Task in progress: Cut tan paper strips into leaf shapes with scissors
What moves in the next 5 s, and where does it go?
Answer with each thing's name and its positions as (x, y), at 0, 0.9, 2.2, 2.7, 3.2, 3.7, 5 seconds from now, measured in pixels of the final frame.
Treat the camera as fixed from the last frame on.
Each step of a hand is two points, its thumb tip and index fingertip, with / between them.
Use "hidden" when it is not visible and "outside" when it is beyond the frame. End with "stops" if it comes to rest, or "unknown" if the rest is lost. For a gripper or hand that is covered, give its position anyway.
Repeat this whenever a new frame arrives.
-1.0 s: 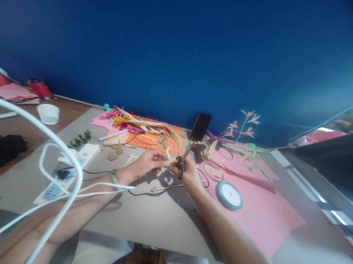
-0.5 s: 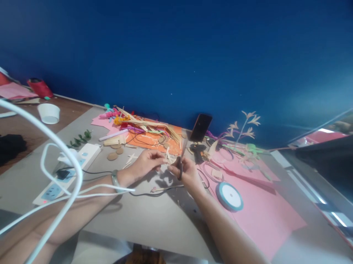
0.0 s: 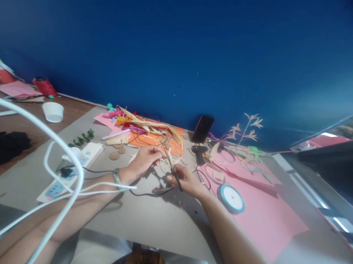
dark-handled scissors: (174, 172) (173, 169) (174, 171) (175, 170) (174, 172) (174, 172) (185, 161)
tan paper strip: (165, 154) (165, 152) (167, 156) (167, 155) (168, 156) (168, 156) (168, 163)
left hand: (163, 154)/(163, 156) (164, 153)/(163, 157) (165, 160)/(166, 168) (165, 160)/(166, 168) (165, 159)/(166, 166) (166, 160)/(166, 167) (166, 166)/(165, 167)
right hand: (166, 178)/(176, 177) (167, 176)/(177, 177) (168, 180)/(179, 178) (168, 177)/(180, 177) (166, 181)/(176, 178) (167, 182)/(178, 179) (172, 169)/(178, 165)

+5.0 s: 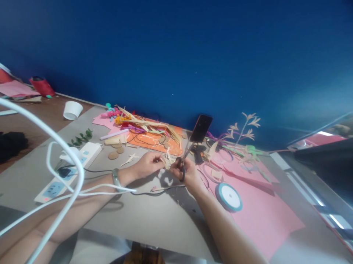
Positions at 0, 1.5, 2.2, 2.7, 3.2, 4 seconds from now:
dark-handled scissors: (183, 160) (173, 172) stops
tan paper strip: (167, 162) (162, 153) stops
left hand: (165, 165)/(164, 167) (162, 156)/(162, 159) stops
right hand: (170, 169)/(177, 165) (166, 182)/(176, 179) (166, 182)/(177, 178) (166, 180)/(177, 178) (165, 180)/(175, 178) (167, 181)/(177, 180)

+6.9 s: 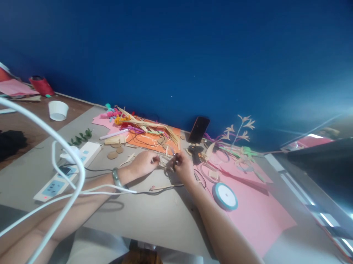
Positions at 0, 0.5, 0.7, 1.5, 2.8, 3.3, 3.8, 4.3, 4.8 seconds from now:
dark-handled scissors: (175, 159) (183, 157) (180, 158) (170, 169) (181, 160) (179, 161) (172, 170) stops
tan paper strip: (162, 163) (168, 160) (167, 156) (162, 152) (167, 165) (163, 157) (159, 149) stops
left hand: (158, 161)/(160, 163) (167, 163)/(166, 162) (166, 158)/(164, 162) (162, 155)/(162, 159) (164, 165)/(164, 166) (164, 158)/(162, 160) (160, 153)/(158, 155) stops
right hand: (173, 162)/(176, 161) (167, 163)/(176, 162) (165, 166)/(173, 163) (162, 175)/(173, 174) (169, 166)/(175, 164) (168, 165)/(176, 164) (165, 177)/(175, 176) stops

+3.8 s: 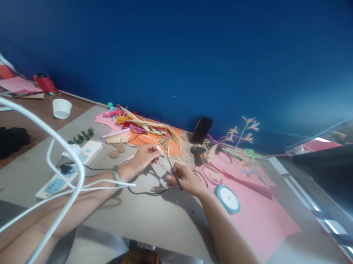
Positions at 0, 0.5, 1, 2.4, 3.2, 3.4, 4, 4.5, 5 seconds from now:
dark-handled scissors: (173, 171) (173, 170) (173, 169) (173, 170) (184, 162) (183, 162) (175, 170) stops
tan paper strip: (161, 150) (161, 150) (160, 149) (165, 157) (168, 169) (167, 162) (162, 153) stops
left hand: (162, 153)/(160, 156) (162, 154)/(161, 156) (162, 153)/(161, 156) (165, 158)/(162, 166) (165, 171)/(164, 171) (166, 164)/(165, 166) (163, 157)/(164, 159) stops
right hand: (167, 178)/(176, 177) (165, 178)/(176, 177) (166, 176)/(178, 176) (166, 178)/(176, 179) (170, 169)/(177, 165) (169, 169)/(176, 165) (168, 175)/(178, 174) (166, 181)/(177, 178) (166, 180)/(177, 178)

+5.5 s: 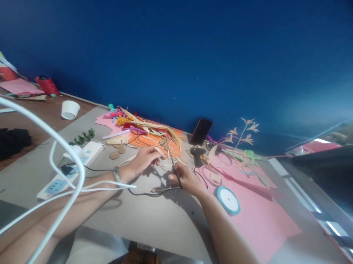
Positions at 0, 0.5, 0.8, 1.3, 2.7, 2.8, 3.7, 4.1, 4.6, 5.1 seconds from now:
dark-handled scissors: (174, 168) (188, 161) (187, 161) (189, 160) (172, 172) (172, 172) (183, 161) (183, 162) (180, 163) (172, 172)
tan paper strip: (160, 152) (167, 162) (169, 169) (169, 159) (163, 153) (163, 154) (167, 160) (169, 164) (168, 160) (166, 156)
left hand: (162, 154)/(164, 158) (167, 165)/(162, 164) (168, 171)/(167, 170) (165, 158)/(165, 159) (163, 156)/(161, 157) (163, 157)/(160, 157) (165, 162)/(163, 163) (167, 166)/(173, 162) (169, 163)/(168, 164) (165, 157)/(163, 159)
right hand: (167, 176)/(177, 174) (173, 167)/(181, 164) (172, 166)/(179, 164) (174, 163)/(182, 165) (164, 180)/(174, 179) (164, 180)/(174, 179) (168, 169)/(177, 169) (170, 172)/(175, 171) (171, 170)/(175, 171) (165, 178)/(175, 177)

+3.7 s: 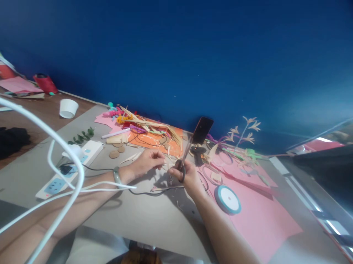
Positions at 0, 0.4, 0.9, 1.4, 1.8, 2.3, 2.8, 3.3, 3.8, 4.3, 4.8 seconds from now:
dark-handled scissors: (183, 161) (184, 161) (180, 163) (173, 171) (173, 170) (173, 169) (183, 163) (186, 163) (183, 153) (180, 143) (170, 133)
left hand: (166, 161)/(163, 162) (167, 166)/(173, 161) (169, 162)/(169, 163) (165, 156)/(163, 158) (165, 157)/(163, 158) (165, 156)/(163, 159) (157, 162)/(157, 162) (145, 156)/(146, 160) (146, 156)/(151, 156) (149, 153)/(156, 152) (157, 184)/(158, 180)
right hand: (168, 169)/(177, 168) (171, 171)/(176, 170) (172, 170)/(175, 170) (165, 177)/(176, 176) (164, 179)/(175, 177) (165, 177)/(177, 177) (175, 166)/(185, 168) (186, 163)/(189, 160) unknown

